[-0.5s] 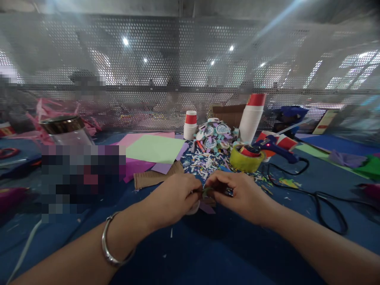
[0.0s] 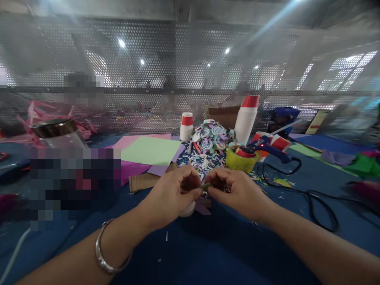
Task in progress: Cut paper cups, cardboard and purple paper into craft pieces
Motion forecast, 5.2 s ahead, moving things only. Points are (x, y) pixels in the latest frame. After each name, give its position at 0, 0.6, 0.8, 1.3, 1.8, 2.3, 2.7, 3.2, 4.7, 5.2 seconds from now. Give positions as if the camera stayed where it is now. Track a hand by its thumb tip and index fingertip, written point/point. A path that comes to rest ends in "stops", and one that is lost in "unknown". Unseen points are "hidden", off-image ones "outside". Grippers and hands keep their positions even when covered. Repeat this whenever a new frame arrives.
light green paper cutouts: (205, 187) (203, 185) (204, 185) (205, 184) (204, 180) (203, 179) (201, 179) (204, 185) stops
left hand: (203, 192)/(200, 189) (204, 186)/(200, 182) (203, 186)/(200, 183) (204, 184)/(198, 181) (206, 181)/(203, 180) (206, 175)/(206, 189) (204, 178)/(203, 186) (209, 181)/(207, 188) (207, 191)/(209, 198) (206, 187)/(204, 194)
right hand: (208, 190)/(208, 190) (206, 189)/(205, 185) (206, 188)/(205, 187) (206, 188)/(203, 185) (207, 182)/(207, 181) (213, 180)/(210, 183) (207, 189)/(202, 191) (209, 184)/(203, 177) (209, 186)/(209, 188) (210, 187)/(204, 187)

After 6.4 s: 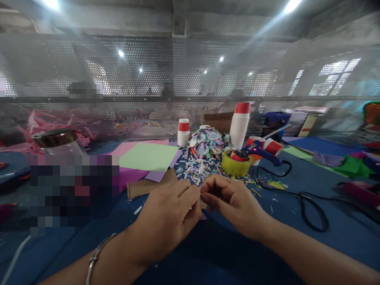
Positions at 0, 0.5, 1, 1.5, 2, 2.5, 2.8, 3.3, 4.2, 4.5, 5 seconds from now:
light green paper cutouts: (198, 192) (199, 190) (197, 194) (196, 192) (195, 190) (198, 190) (198, 190) (197, 188) (198, 183) stops
left hand: (199, 200)/(193, 211) (202, 192)/(196, 210) (192, 197)/(188, 209) (194, 204)/(195, 214) (197, 197)/(196, 201) (197, 191)/(201, 199) (195, 191)/(197, 200) (194, 189)/(195, 198) (194, 185)/(196, 195) (193, 186)/(196, 196) (191, 188)/(192, 198)
right hand: (200, 195)/(204, 199) (201, 189)/(204, 193) (202, 197)/(204, 201) (200, 199)/(203, 207) (201, 191)/(202, 196) (203, 191)/(204, 196) (202, 191)/(203, 196) (201, 189)/(202, 193) (203, 186)/(195, 186) (201, 189)/(194, 186) (199, 190)/(194, 192)

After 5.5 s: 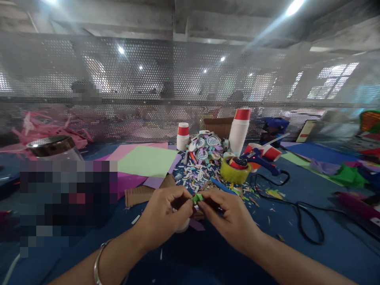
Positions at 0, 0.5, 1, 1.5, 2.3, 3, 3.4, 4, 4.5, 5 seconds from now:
light green paper cutouts: (198, 198) (198, 198) (198, 198) (198, 198) (198, 197) (209, 237) (208, 231) stops
white cup bottom with purple paper: (182, 225) (182, 225) (182, 225) (182, 225) (182, 225) (182, 221) (176, 212) (197, 212) (194, 197) (186, 188)
left hand: (193, 203)/(195, 211) (198, 198)/(195, 214) (197, 203)/(194, 215) (198, 203)/(195, 215) (196, 201)/(198, 207) (197, 214)/(195, 205) (177, 223)/(189, 199) (185, 219)/(219, 198) (197, 194)/(196, 191) (187, 182)/(190, 179)
right hand: (200, 202)/(193, 205) (199, 204)/(191, 207) (199, 202)/(197, 211) (201, 200)/(204, 210) (201, 199)/(200, 206) (212, 231)/(216, 241) (212, 227)/(215, 233) (202, 204)/(210, 212) (209, 189)/(208, 194) (250, 166)/(253, 159)

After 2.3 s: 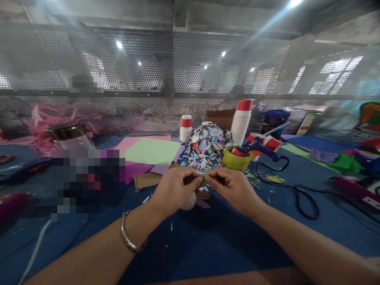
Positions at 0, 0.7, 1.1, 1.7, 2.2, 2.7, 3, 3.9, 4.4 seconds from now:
light green paper cutouts: (203, 177) (213, 211) (213, 207) stops
white cup bottom with purple paper: (189, 202) (188, 198) (182, 192) (202, 190) (199, 178) (192, 170) (192, 171) (190, 169) (195, 174)
blue hot glue gun: (259, 147) (259, 147) (259, 147) (259, 147) (259, 147) (254, 145) (255, 145) (258, 137) (240, 145)
left hand: (202, 179)/(203, 185) (203, 191)/(200, 184) (184, 200)/(194, 180) (192, 195)/(223, 174) (202, 173)/(201, 172) (193, 163)/(194, 162) (194, 165)/(196, 164) (190, 164)/(194, 162) (193, 169)/(199, 168)
right hand: (206, 177)/(205, 184) (216, 206)/(219, 214) (216, 203)/(219, 208) (207, 181)/(214, 189) (213, 169)/(212, 175) (251, 152)/(254, 146) (254, 154)/(259, 144) (254, 150)/(270, 139) (241, 161)/(250, 148)

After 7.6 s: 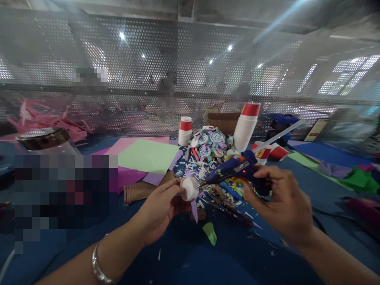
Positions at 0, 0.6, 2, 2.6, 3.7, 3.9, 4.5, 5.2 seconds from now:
white cup bottom with purple paper: (189, 188) (189, 189) (182, 180) (185, 183) (194, 191) (193, 192) (195, 194) (194, 199)
blue hot glue gun: (239, 166) (238, 166) (263, 154) (262, 164) stops
left hand: (190, 189)/(192, 188) (189, 188)/(191, 188) (179, 177)/(180, 176) (182, 179)/(185, 177) (189, 188)/(195, 187) (189, 189)/(195, 188) (191, 193)/(199, 190) (190, 194)/(196, 200)
right hand: (246, 184)/(254, 175) (246, 182)/(252, 178) (263, 164)/(269, 156) (223, 197)/(222, 198) (214, 237)/(211, 235) (216, 232)/(213, 238) (214, 238)/(216, 246) (216, 228)/(209, 228)

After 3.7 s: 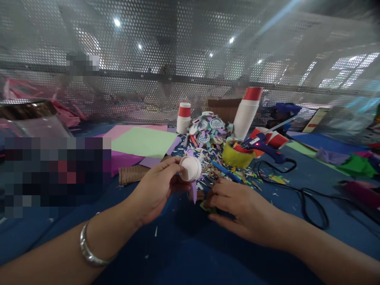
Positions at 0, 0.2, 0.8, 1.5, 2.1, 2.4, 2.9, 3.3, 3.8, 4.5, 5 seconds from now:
small light green paper piece: hidden hidden hidden (202, 199) (208, 187) (207, 190) (214, 184) (209, 188) (207, 189) stops
white cup bottom with purple paper: (191, 169) (190, 170) (192, 172) (191, 177) (192, 179) (190, 174) (195, 185) (195, 189) stops
left hand: (186, 165)/(192, 165) (186, 167)/(192, 165) (188, 170)/(197, 168) (187, 173)/(193, 178) (189, 175)/(196, 178) (191, 172)/(198, 168) (194, 179)/(201, 180) (197, 183)/(199, 186) (197, 184)/(203, 187) (196, 181)/(202, 186) (196, 184)/(203, 186)
right hand: (211, 214)/(207, 213) (213, 209)/(210, 216) (211, 214)/(213, 223) (213, 204)/(206, 205) (221, 193)/(211, 191) (220, 197)/(211, 194) (229, 194)/(219, 190) (227, 201)/(216, 195) (224, 203)/(211, 197) (225, 199)/(210, 192) (224, 197)/(212, 191)

